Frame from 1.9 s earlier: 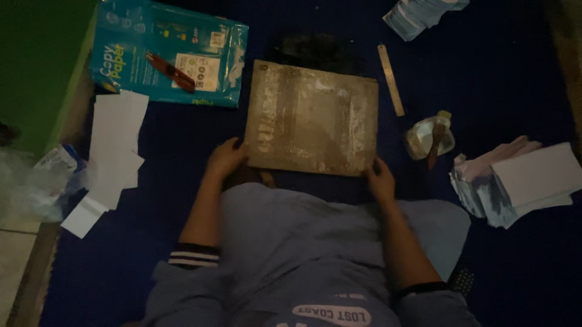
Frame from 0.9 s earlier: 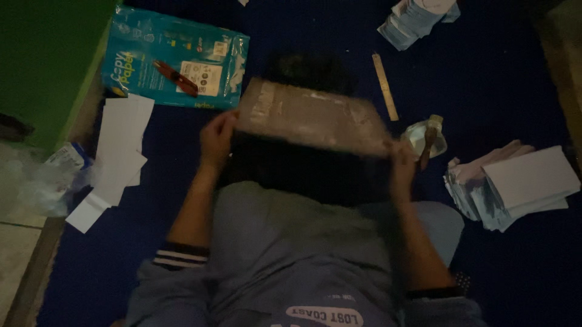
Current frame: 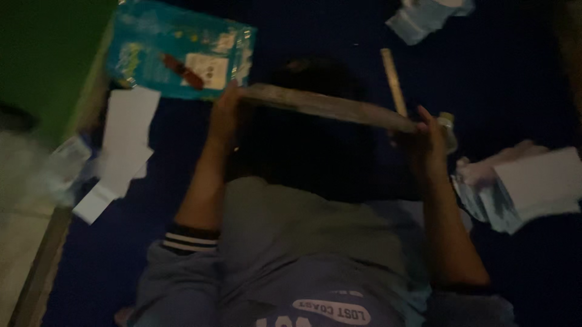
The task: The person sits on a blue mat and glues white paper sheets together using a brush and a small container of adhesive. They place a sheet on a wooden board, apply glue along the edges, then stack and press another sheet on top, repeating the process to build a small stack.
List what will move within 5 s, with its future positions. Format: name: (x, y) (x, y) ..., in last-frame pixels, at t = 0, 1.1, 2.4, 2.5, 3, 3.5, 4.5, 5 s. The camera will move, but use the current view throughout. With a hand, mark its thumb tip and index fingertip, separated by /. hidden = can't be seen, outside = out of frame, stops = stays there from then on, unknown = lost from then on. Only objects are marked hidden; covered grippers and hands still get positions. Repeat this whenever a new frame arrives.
worn wooden board: (329, 107) (313, 131) (325, 137) stops
long white paper strips: (125, 147) (98, 150) (134, 164) (136, 155) stops
loose stack of white paper: (540, 182) (540, 182) (540, 182) (540, 182) (554, 191) (560, 184) (568, 276) (570, 258)
left hand: (236, 88)/(243, 84) (120, 200)/(76, 191) (174, 205)/(135, 193) (202, 211)/(173, 196) (224, 201)/(208, 182) (223, 199)/(208, 183) (239, 177)/(220, 174) (242, 175)/(227, 169)
right hand: (425, 119)/(411, 110) (363, 180)/(372, 176) (511, 203)/(506, 204) (554, 215)/(555, 218) (554, 218)/(537, 233) (528, 203)/(532, 216) (559, 295)/outside (518, 215)/(549, 233)

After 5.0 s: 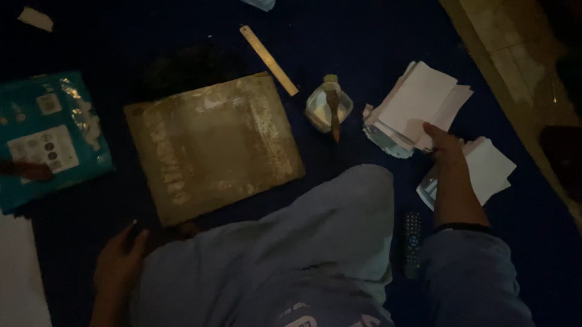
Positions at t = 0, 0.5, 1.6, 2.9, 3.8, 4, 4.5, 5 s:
stack of folded white paper: (420, 104) (457, 97) (240, 164) (235, 178) (214, 157) (221, 152) (252, 159) (247, 168)
left hand: (148, 230)/(131, 228) (150, 168)/(144, 177) (224, 187)/(183, 153) (211, 186)/(208, 176) (183, 169)/(131, 148) (214, 174)/(193, 151) (221, 179)/(205, 153) (214, 174)/(199, 159)
right hand: (424, 127)/(452, 130) (433, 136)/(450, 123) (254, 178)/(252, 166) (250, 179)/(238, 167) (247, 172)/(245, 149) (241, 172)/(243, 148) (248, 177)/(248, 167) (256, 180)/(255, 167)

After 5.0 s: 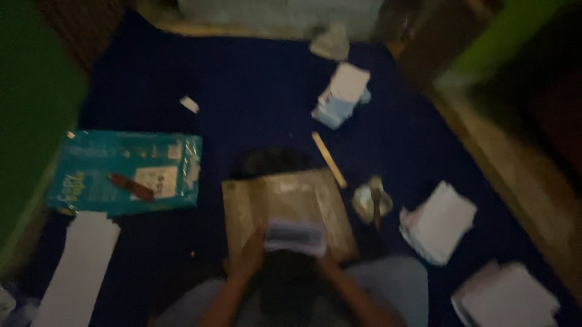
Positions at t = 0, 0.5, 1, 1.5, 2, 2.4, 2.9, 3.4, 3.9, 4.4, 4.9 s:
stack of folded white paper: (295, 238) (269, 207) (279, 223) (287, 217) (287, 231) (286, 226) (289, 215) (275, 231) stops
left hand: (275, 234)/(263, 220) (272, 228)/(259, 222) (275, 235)/(263, 229) (269, 252)/(263, 252) (273, 254)/(263, 254) (272, 254)/(260, 251) (274, 242)/(269, 233) (285, 239)/(260, 231) (287, 243)/(277, 225) (283, 247)/(264, 213) (288, 243)/(278, 216)
right hand: (302, 250)/(303, 238) (298, 235)/(300, 219) (296, 242)/(300, 227) (272, 261)/(273, 232) (260, 199)/(267, 176) (271, 236)/(276, 207) (293, 236)/(304, 212) (288, 253)/(290, 237) (289, 254)/(290, 236) (307, 252)/(301, 230) (313, 237)/(314, 225)

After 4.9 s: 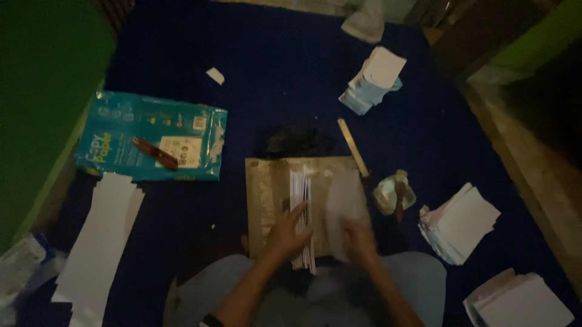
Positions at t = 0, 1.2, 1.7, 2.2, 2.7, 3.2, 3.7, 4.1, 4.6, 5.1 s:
stack of folded white paper: (301, 218) (302, 217) (293, 197) (308, 216) (308, 218) (299, 216) (294, 209) (304, 211) (297, 208) (309, 216)
thin bunch of folded white sheets: (344, 214) (330, 218) (372, 199) (326, 214) (327, 217) (325, 220) (340, 218) (324, 215) (335, 217) (330, 212)
left hand: (313, 228)/(304, 199) (312, 227)/(296, 196) (283, 207)/(270, 176) (315, 232)/(310, 205) (318, 233)/(310, 205) (311, 234)/(296, 202) (288, 217)/(282, 188) (311, 229)/(303, 200) (287, 223)/(284, 194) (312, 227)/(312, 213)
right hand: (337, 225)/(339, 213) (339, 232)/(332, 217) (384, 213)/(379, 200) (310, 243)/(316, 224) (318, 242)/(321, 227) (316, 244)/(317, 226) (341, 232)/(347, 220) (311, 241)/(318, 220) (337, 232)/(346, 212) (313, 242)/(320, 223)

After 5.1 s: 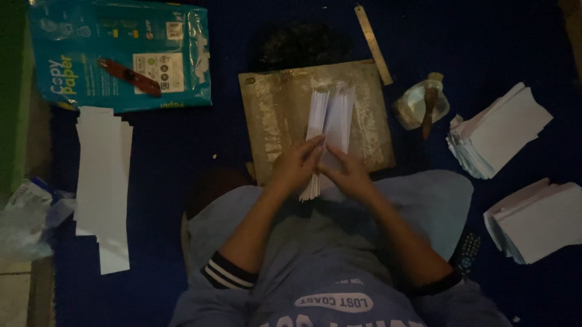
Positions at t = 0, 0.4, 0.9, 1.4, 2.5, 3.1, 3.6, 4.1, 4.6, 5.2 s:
stack of folded white paper: (315, 141) (290, 130) (303, 135) (302, 136) (299, 140) (295, 137) (311, 140) (292, 130) (313, 137) (304, 143)
thin bunch of folded white sheets: (339, 134) (363, 137) (324, 138) (324, 136) (327, 137) (375, 129) (331, 136) (353, 130) (331, 133) (331, 140)
left hand: (318, 153)/(318, 137) (288, 140)/(283, 115) (312, 148)/(306, 127) (311, 149)/(305, 128) (307, 152)/(302, 130) (293, 145)/(288, 122) (316, 153)/(312, 130) (291, 138)/(283, 111) (319, 150)/(314, 124) (300, 149)/(293, 117)
right hand: (321, 168)/(328, 147) (358, 156)/(365, 125) (311, 169)/(320, 146) (310, 167)/(319, 146) (313, 166)/(324, 141) (357, 154)/(367, 128) (325, 164)/(330, 139) (353, 157)/(349, 136) (319, 160)/(329, 136) (337, 156)/(331, 144)

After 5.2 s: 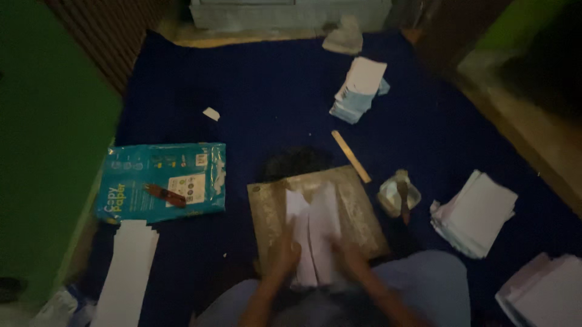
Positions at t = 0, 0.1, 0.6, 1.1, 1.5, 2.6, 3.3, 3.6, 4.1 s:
thin bunch of folded white sheets: (326, 233) (345, 221) (325, 231) (322, 232) (320, 230) (320, 230) (324, 229) (318, 232) (321, 232)
left hand: (296, 242)/(288, 215) (288, 240)/(281, 213) (315, 241)/(311, 222) (290, 237)/(282, 208) (310, 239)/(305, 217) (306, 235)/(303, 219) (289, 231)/(283, 208) (308, 237)/(298, 215) (308, 239)/(300, 213)
right hand: (333, 247)/(326, 236) (348, 241)/(340, 225) (312, 258)/(315, 244) (331, 244)/(330, 220) (308, 253)/(313, 236) (306, 257)/(317, 235) (335, 245)/(327, 217) (310, 252)/(314, 237) (310, 254)/(316, 235)

